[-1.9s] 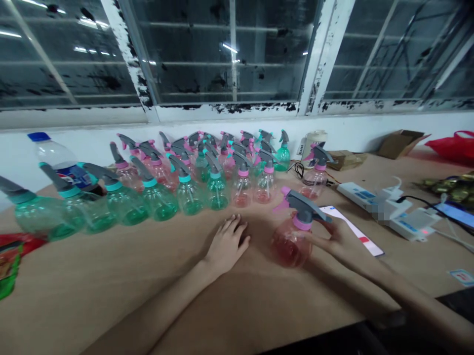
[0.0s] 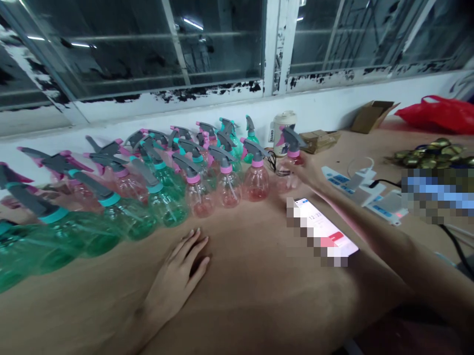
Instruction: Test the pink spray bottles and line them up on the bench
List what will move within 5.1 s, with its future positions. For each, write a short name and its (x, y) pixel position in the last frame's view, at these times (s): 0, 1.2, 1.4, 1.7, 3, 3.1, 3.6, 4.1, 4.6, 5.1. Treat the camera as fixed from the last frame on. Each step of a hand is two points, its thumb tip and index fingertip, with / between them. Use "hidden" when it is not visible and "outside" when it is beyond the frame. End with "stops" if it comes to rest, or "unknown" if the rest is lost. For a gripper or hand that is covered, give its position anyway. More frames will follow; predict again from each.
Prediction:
pink spray bottle with grey head: (289, 164) (216, 273) (208, 276) (205, 270) (186, 272) (190, 271) (192, 270) stops
right hand: (283, 160)/(286, 160) (248, 257)/(240, 196) (236, 243)/(226, 205) (228, 237)/(226, 232) (208, 248)/(213, 238) (208, 248)/(212, 239) (207, 250)/(213, 240) (208, 252)/(210, 237) (207, 253)/(206, 236) (208, 247)/(220, 244)

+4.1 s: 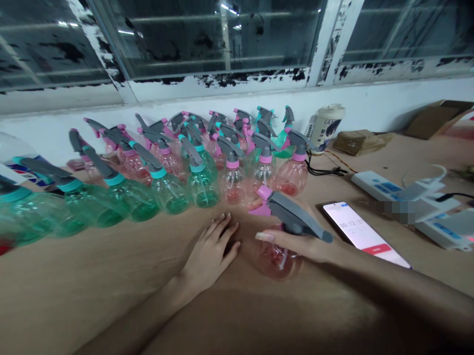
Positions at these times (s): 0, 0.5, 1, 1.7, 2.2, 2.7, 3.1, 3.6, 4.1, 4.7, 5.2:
pink spray bottle with grey head: (282, 240) (281, 240) (282, 241) (282, 241) (283, 240) (284, 241) (284, 241) (284, 241) (286, 243) (286, 241) (315, 195)
right hand: (257, 231)/(257, 217) (255, 231)/(251, 215) (256, 226)/(267, 226) (258, 233)/(260, 211) (257, 231)/(263, 219) (258, 235)/(261, 218) (259, 234)/(257, 201) (259, 231)/(264, 217) (262, 237)/(260, 212) (276, 250)/(283, 194) unknown

